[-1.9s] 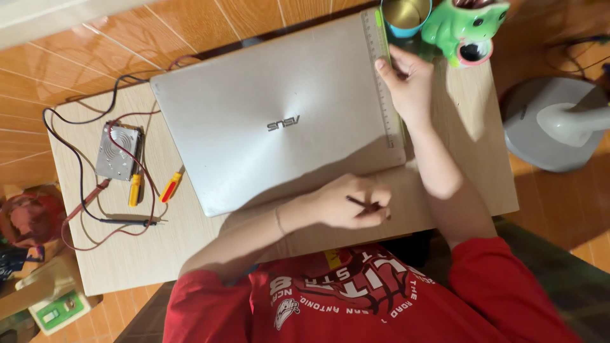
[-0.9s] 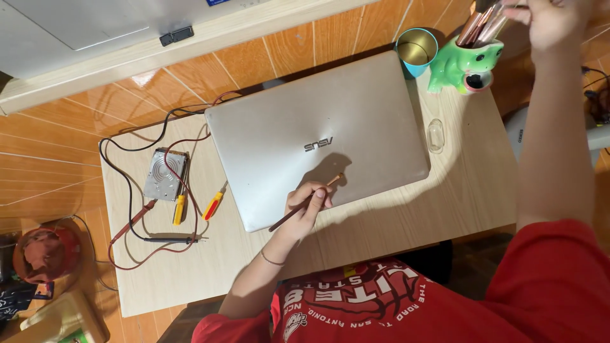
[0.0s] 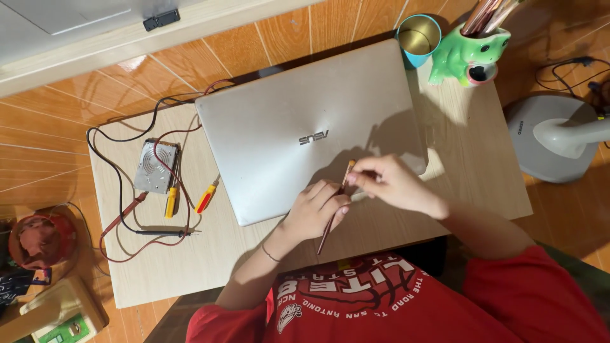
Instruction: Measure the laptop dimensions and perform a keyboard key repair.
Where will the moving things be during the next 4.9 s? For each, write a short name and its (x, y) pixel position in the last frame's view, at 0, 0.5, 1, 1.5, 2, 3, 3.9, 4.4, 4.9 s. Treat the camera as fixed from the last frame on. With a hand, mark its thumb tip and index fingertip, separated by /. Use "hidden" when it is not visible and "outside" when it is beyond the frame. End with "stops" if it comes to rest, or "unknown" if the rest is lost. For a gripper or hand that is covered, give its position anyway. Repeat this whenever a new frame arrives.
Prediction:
thin brown pencil: (335, 207) (457, 88) hidden hidden hidden hidden hidden hidden hidden
left hand: (347, 205)/(344, 201) (349, 208)/(345, 188) (341, 191)/(338, 170) (314, 184)/(313, 171) (314, 207)/(313, 176) (318, 185)/(340, 173) (315, 188)/(325, 169) (327, 190)/(333, 167) (259, 177)/(231, 159)
right hand: (349, 184)/(349, 187) (473, 86)/(467, 87) unknown

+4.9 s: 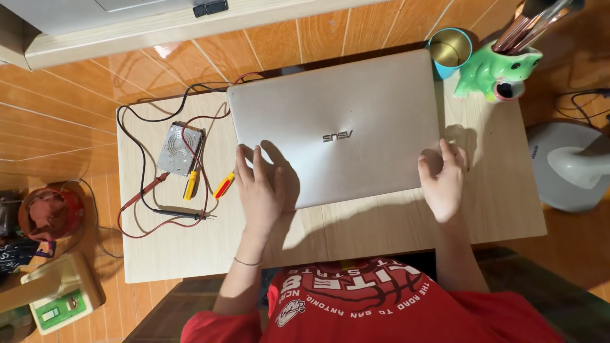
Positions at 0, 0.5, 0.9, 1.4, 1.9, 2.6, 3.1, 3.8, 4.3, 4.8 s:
silver ASUS laptop: (336, 131) (336, 132) (326, 132) (321, 133) (320, 130) (313, 126) (311, 126) (309, 131) stops
left hand: (279, 170)/(256, 148) (272, 165)/(250, 145) (261, 169)/(244, 150) (343, 201)/(342, 167) (334, 187)/(360, 175) (336, 192)/(364, 189) (343, 204)/(361, 191) (328, 190)/(350, 179) (328, 199)/(348, 181) (325, 200)/(346, 184)
right hand: (420, 161)/(442, 142) (416, 161)/(440, 141) (403, 164)/(426, 140) (410, 171)/(429, 153) (413, 172)/(424, 154) (413, 166)/(420, 160) (403, 163)/(418, 168) (432, 169)/(419, 164) (366, 227)/(357, 209) (321, 242)/(323, 206)

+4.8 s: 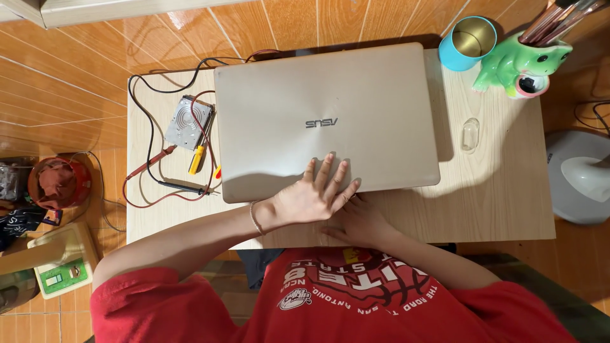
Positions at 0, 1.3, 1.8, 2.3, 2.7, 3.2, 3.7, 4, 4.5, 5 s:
silver ASUS laptop: (324, 122) (325, 109) (324, 110) (324, 110) (321, 115) stops
yellow-handled flat screwdriver: (200, 150) (200, 150) (200, 150) (200, 150) (200, 150) (200, 150) (202, 156) (202, 156) (190, 160) (195, 164)
right hand: (324, 234)/(330, 198) (325, 231)/(326, 185) (324, 231)/(326, 185) (325, 229)/(326, 184) (393, 175)/(419, 137) (401, 165)/(419, 133) (384, 168)/(406, 134) (377, 169)/(398, 135) (279, 164)/(275, 130) (265, 135)/(269, 128)

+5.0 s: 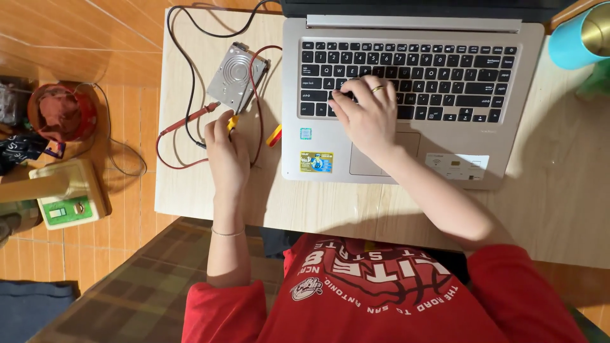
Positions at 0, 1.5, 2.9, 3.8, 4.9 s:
yellow-handled flat screwdriver: (234, 120) (393, 149) (390, 144) (385, 140) (385, 140)
small black keycap: (335, 96) (432, 154) (520, 145) (512, 168) (512, 168)
left hand: (233, 133)/(231, 112) (430, 161)/(427, 163) (424, 150)/(417, 151) (416, 143)/(413, 143) (415, 143)/(412, 144)
right hand: (330, 103)/(337, 96) (447, 158)/(447, 149) (528, 150)/(526, 145) outside outside

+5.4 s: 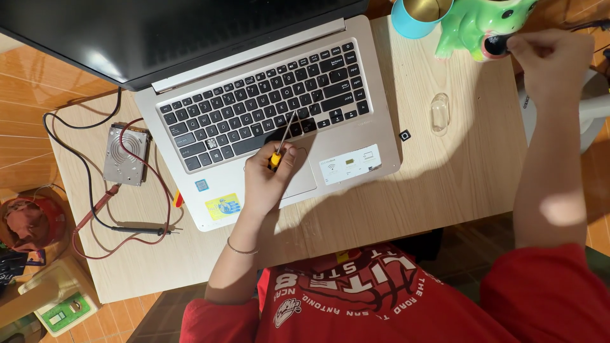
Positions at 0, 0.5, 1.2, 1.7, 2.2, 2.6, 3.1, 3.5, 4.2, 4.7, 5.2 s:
yellow-handled flat screwdriver: (277, 155) (275, 163) (288, 162) (289, 168) (289, 165) (291, 161) (293, 165) (290, 195) (279, 228) (286, 232) (287, 232)
small black keycap: hidden (357, 135) (319, 164) (323, 171) (318, 167) (319, 161) (324, 167) (325, 197) (353, 194) (351, 205) (350, 203)
left hand: (293, 151)/(293, 152) (296, 160)/(299, 158) (310, 167)/(309, 168) (304, 166)/(312, 173) (309, 167)/(313, 168) (309, 161)/(313, 163) (314, 167)/(316, 170) (314, 198)/(318, 198) (276, 234)/(283, 217) (279, 243)/(283, 223) (269, 248)/(279, 221)
right hand: (513, 49)/(516, 43) (369, 131)/(363, 129) (333, 169)/(326, 157) (334, 173)/(333, 173) (422, 107)/(415, 111) (502, 33)/(508, 31) (437, 113)/(431, 99) (328, 215)/(321, 180) (358, 213)/(349, 181) (352, 220)/(346, 193) (345, 215)/(345, 188)

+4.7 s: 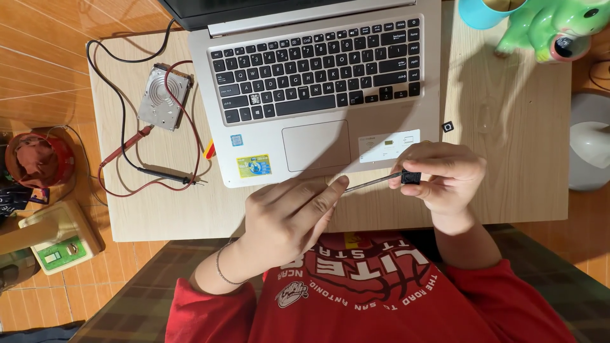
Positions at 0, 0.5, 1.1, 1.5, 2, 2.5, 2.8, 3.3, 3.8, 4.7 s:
yellow-handled flat screwdriver: (341, 192) (343, 192) (355, 183) (350, 178) (344, 199) (358, 204) (357, 210) (355, 202) (346, 173) (331, 107)
small black keycap: (411, 177) (409, 175) (396, 161) (410, 161) (413, 174) (416, 190) (413, 184) (405, 176) (386, 138) (378, 95)
left hand: (328, 204)/(343, 181) (318, 206)/(341, 178) (326, 203)/(348, 177) (331, 190)/(345, 168) (337, 207)/(353, 191) (336, 215)/(358, 201) (331, 224)/(357, 208) (331, 217)/(355, 200) (325, 198)/(350, 163) (325, 116)/(330, 103)
right hand: (408, 193)/(409, 164) (400, 187)/(408, 159) (386, 164)/(399, 143) (408, 175)/(406, 146) (413, 193)/(413, 162) (411, 205)/(414, 177) (402, 194)/(414, 170) (388, 176)/(410, 165) (381, 134)/(393, 122) (375, 99)/(375, 87)

